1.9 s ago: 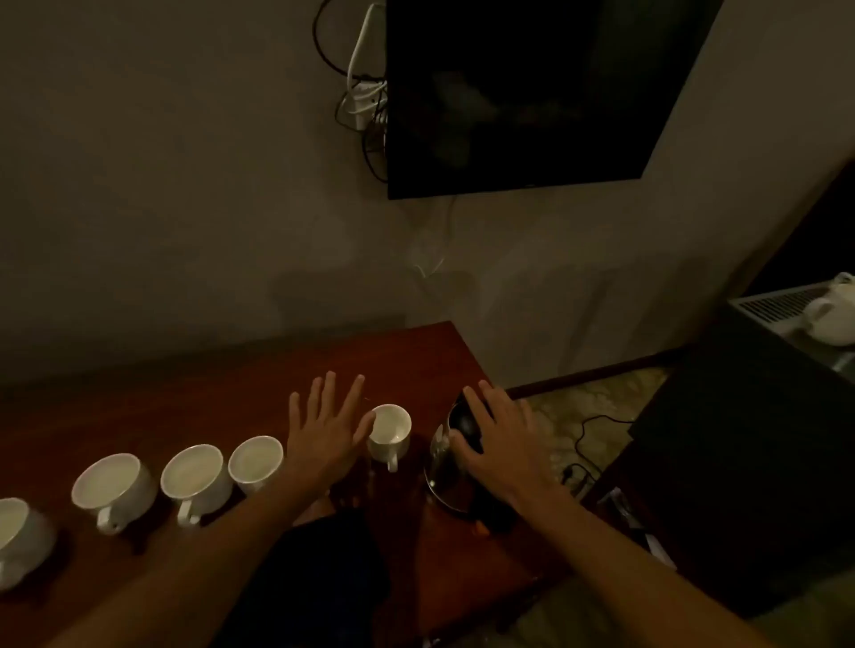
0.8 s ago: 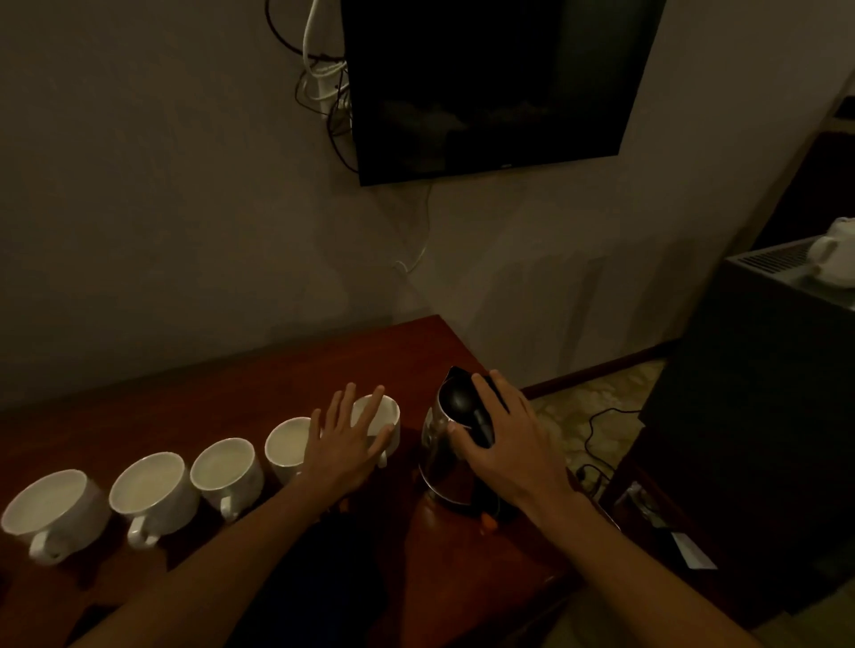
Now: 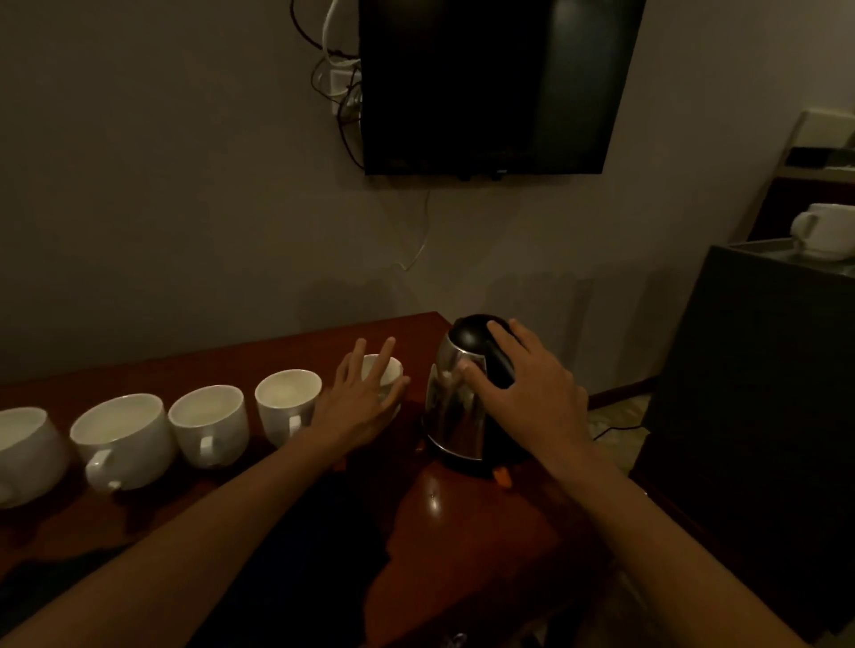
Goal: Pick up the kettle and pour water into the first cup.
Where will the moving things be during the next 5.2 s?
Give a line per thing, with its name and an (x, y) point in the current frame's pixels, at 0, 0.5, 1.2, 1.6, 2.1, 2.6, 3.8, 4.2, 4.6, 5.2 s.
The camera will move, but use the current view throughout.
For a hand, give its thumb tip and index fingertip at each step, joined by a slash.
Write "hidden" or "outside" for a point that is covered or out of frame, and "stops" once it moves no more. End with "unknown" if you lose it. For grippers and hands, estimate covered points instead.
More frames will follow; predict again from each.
steel electric kettle with black handle: (468, 398) (468, 398) (468, 398) (468, 398) (478, 397) (482, 397) (474, 414) (459, 439) (442, 483) (413, 493)
small white ceramic cup: (382, 382) (382, 382) (383, 386) (386, 394) (389, 410) (405, 414) (373, 431) (340, 446) (317, 470) (291, 486)
left hand: (397, 403)/(407, 359) (399, 395)/(404, 358) (407, 377)/(375, 335) (410, 385)/(380, 337) (415, 403)/(384, 344) (425, 413)/(394, 334) (393, 426)/(357, 339) (355, 445)/(328, 354) (335, 470)/(304, 370) (297, 483)/(273, 386)
right hand: (463, 358)/(492, 315) (472, 363)/(496, 324) (475, 366)/(497, 323) (482, 370)/(503, 329) (488, 373)/(507, 333) (491, 367)/(509, 332) (497, 378)/(508, 342) (480, 397)/(486, 354) (455, 438)/(452, 388) (407, 444)/(400, 396)

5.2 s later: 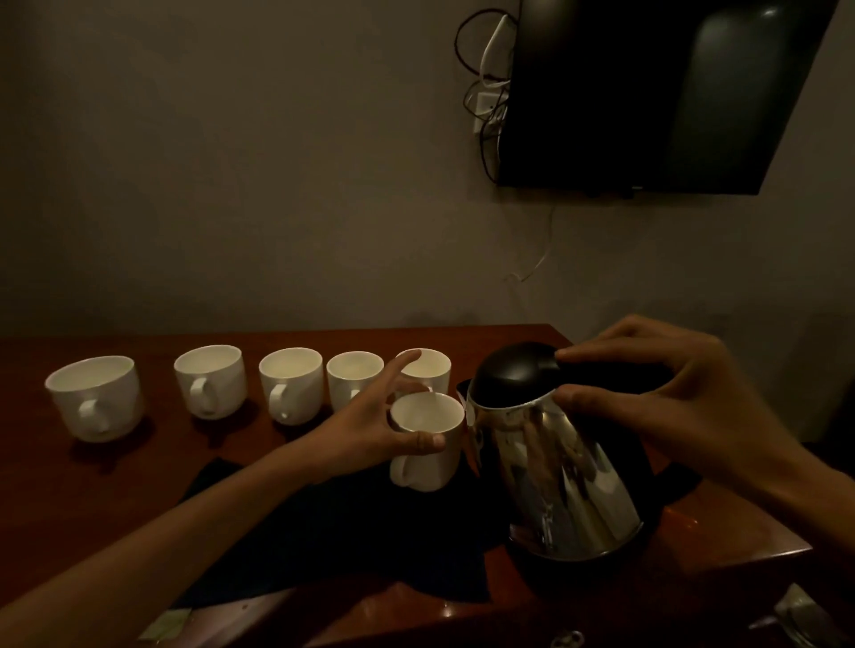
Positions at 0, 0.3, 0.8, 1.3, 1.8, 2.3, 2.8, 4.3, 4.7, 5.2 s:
steel electric kettle with black handle: (556, 461) (544, 457) (531, 451) (523, 447) (532, 452) (530, 452) (535, 452) (546, 456) (545, 457) (584, 446)
small white ceramic cup: (427, 441) (416, 441) (407, 446) (403, 449) (403, 450) (403, 450) (403, 450) (408, 449) (410, 448) (449, 432)
left hand: (439, 435)/(422, 349) (429, 434)/(411, 347) (418, 443)/(398, 351) (412, 448)/(396, 358) (412, 454)/(400, 359) (414, 456)/(400, 359) (413, 456)/(401, 361) (421, 457)/(402, 353) (423, 455)/(404, 353) (470, 438)/(443, 343)
right hand: (578, 395)/(565, 356) (566, 393)/(543, 351) (532, 384)/(520, 352) (529, 391)/(505, 353) (528, 390)/(503, 355) (522, 382)/(496, 353) (520, 383)/(495, 352) (531, 382)/(505, 352) (534, 380)/(508, 348) (599, 373)/(577, 337)

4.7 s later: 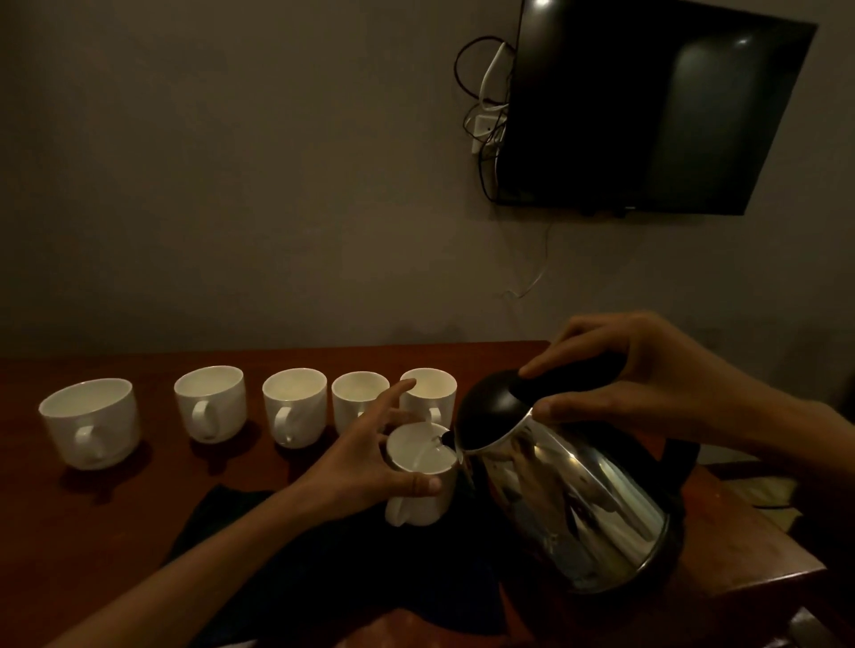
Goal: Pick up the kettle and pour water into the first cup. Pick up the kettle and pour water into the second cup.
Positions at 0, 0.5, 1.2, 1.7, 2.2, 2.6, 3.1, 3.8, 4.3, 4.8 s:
steel electric kettle with black handle: (566, 485) (600, 474) (666, 453) (666, 447) (657, 442) (651, 445) (648, 447) (637, 447) stops
small white ceramic cup: (421, 473) (460, 457) (521, 418) (519, 407) stops
left hand: (437, 481)/(414, 376) (485, 464)/(453, 365) (555, 417)/(505, 340) (554, 405)/(502, 344) (557, 401)/(509, 349) (546, 397)/(496, 348) (545, 385)/(495, 327) (446, 393)/(408, 329) (449, 408)/(419, 343) (467, 407)/(427, 341)
right hand: (556, 408)/(527, 375) (620, 401)/(595, 363) (715, 390)/(702, 355) (719, 395)/(718, 364) (707, 400)/(715, 370) (705, 409)/(716, 379) (702, 411)/(718, 383) (654, 407)/(674, 377) (642, 404)/(665, 373) (646, 400)/(667, 373)

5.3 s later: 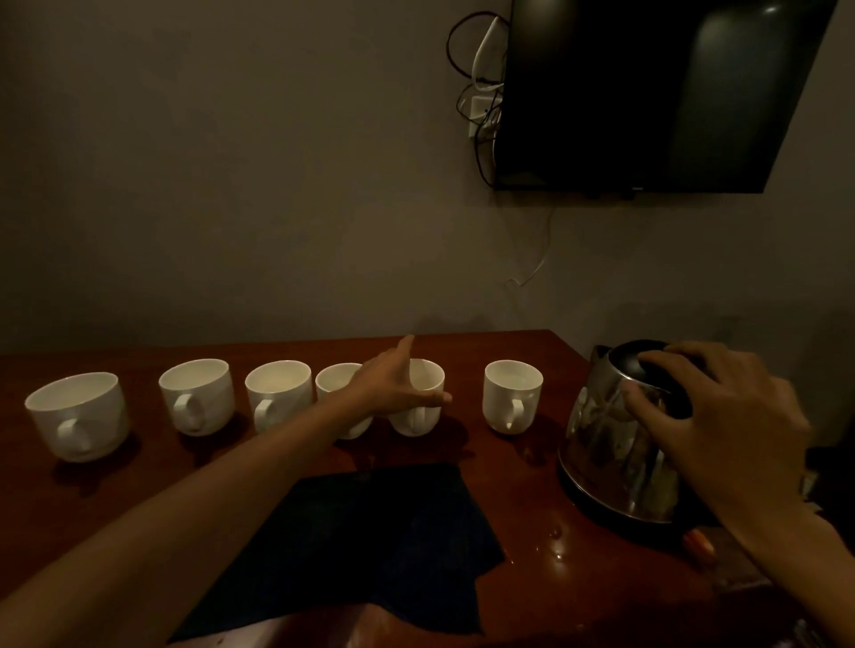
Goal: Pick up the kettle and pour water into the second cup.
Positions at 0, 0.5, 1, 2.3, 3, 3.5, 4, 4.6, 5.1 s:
small white ceramic cup: (417, 398) (430, 408) (437, 409) (440, 415) (484, 405) (510, 399) (533, 405) (545, 415) (547, 407)
left hand: (449, 398)/(412, 332) (466, 409)/(431, 335) (473, 408)/(440, 336) (476, 411)/(438, 383) (528, 399)/(492, 391) (565, 402)/(511, 378) (577, 403)/(538, 371) (585, 413)/(557, 377) (588, 404)/(557, 363)
right hand: (634, 389)/(657, 360) (634, 392)/(661, 362) (633, 382)/(660, 358) (644, 398)/(672, 364) (663, 399)/(691, 364) (687, 405)/(705, 370) (687, 402)/(707, 372) (682, 402)/(705, 371) (690, 398)/(711, 372)

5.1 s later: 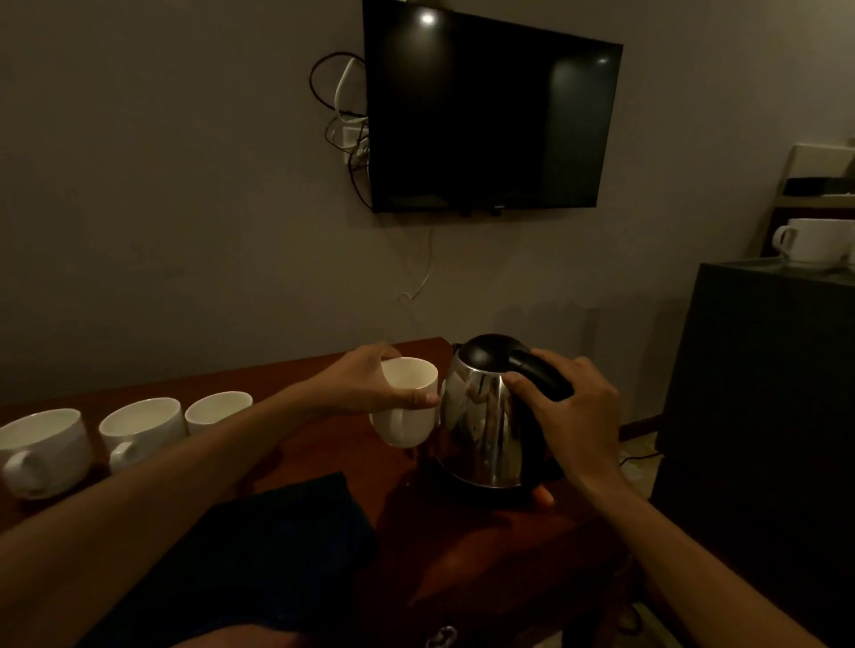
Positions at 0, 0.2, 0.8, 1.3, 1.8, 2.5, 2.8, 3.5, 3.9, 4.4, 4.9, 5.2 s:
steel electric kettle with black handle: (490, 417) (488, 419) (488, 427) (466, 450) (435, 479) (382, 503) (360, 510) (403, 506) (443, 495) (456, 494) (452, 495) (449, 495)
small white ceramic cup: (405, 402) (400, 402) (384, 417) (346, 451) (299, 482) (244, 511) (219, 521) (256, 523) (309, 514) (315, 525) stops
left hand: (433, 394)/(414, 363) (426, 394)/(410, 366) (409, 411)/(390, 375) (375, 446)/(355, 396) (317, 477)/(310, 418) (257, 511)/(263, 439) (228, 526)/(239, 447) (273, 529)/(280, 452) (326, 523)/(324, 447) (335, 540)/(334, 452) (330, 539)/(330, 457) (328, 538)/(330, 458)
right hand: (512, 377)/(529, 354) (514, 378)/(530, 354) (517, 379)/(534, 346) (491, 392)/(505, 346) (456, 411)/(465, 359) (388, 436)/(395, 376) (357, 443)/(365, 383) (375, 438)/(374, 380) (414, 428)/(401, 371) (411, 419)/(395, 375) (396, 421)/(385, 377) (389, 420)/(377, 380)

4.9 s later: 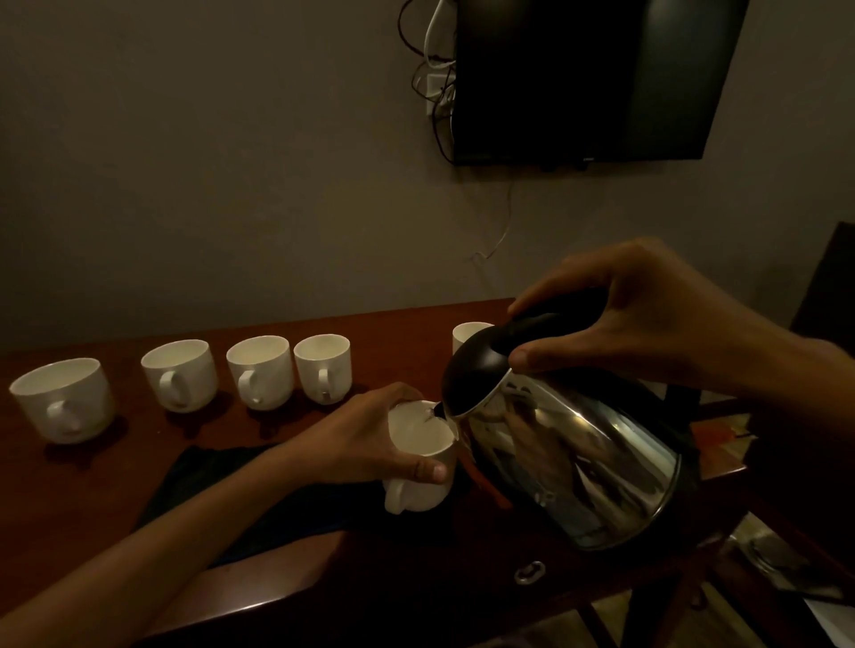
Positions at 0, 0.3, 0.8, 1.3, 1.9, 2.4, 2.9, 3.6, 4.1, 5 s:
steel electric kettle with black handle: (565, 438) (563, 437) (561, 436) (563, 436) (561, 437) (560, 437) (561, 438) (565, 426) (572, 401) (586, 387)
small white ceramic cup: (419, 456) (419, 456) (418, 456) (418, 456) (418, 457) (418, 457) (418, 458) (420, 435) (431, 403) (414, 370)
left hand: (441, 467)/(430, 397) (439, 466)/(431, 398) (438, 470)/(429, 397) (438, 468)/(431, 397) (438, 470)/(431, 398) (437, 469)/(429, 397) (435, 467)/(428, 396) (443, 438)/(427, 378) (460, 401)/(434, 354) (442, 362)/(409, 335)
right hand: (533, 356)/(512, 317) (530, 353)/(505, 318) (525, 353)/(501, 317) (521, 352)/(496, 316) (523, 351)/(497, 316) (518, 352)/(493, 317) (522, 352)/(496, 317) (549, 343)/(530, 301) (584, 325)/(576, 284) (616, 331)/(625, 295)

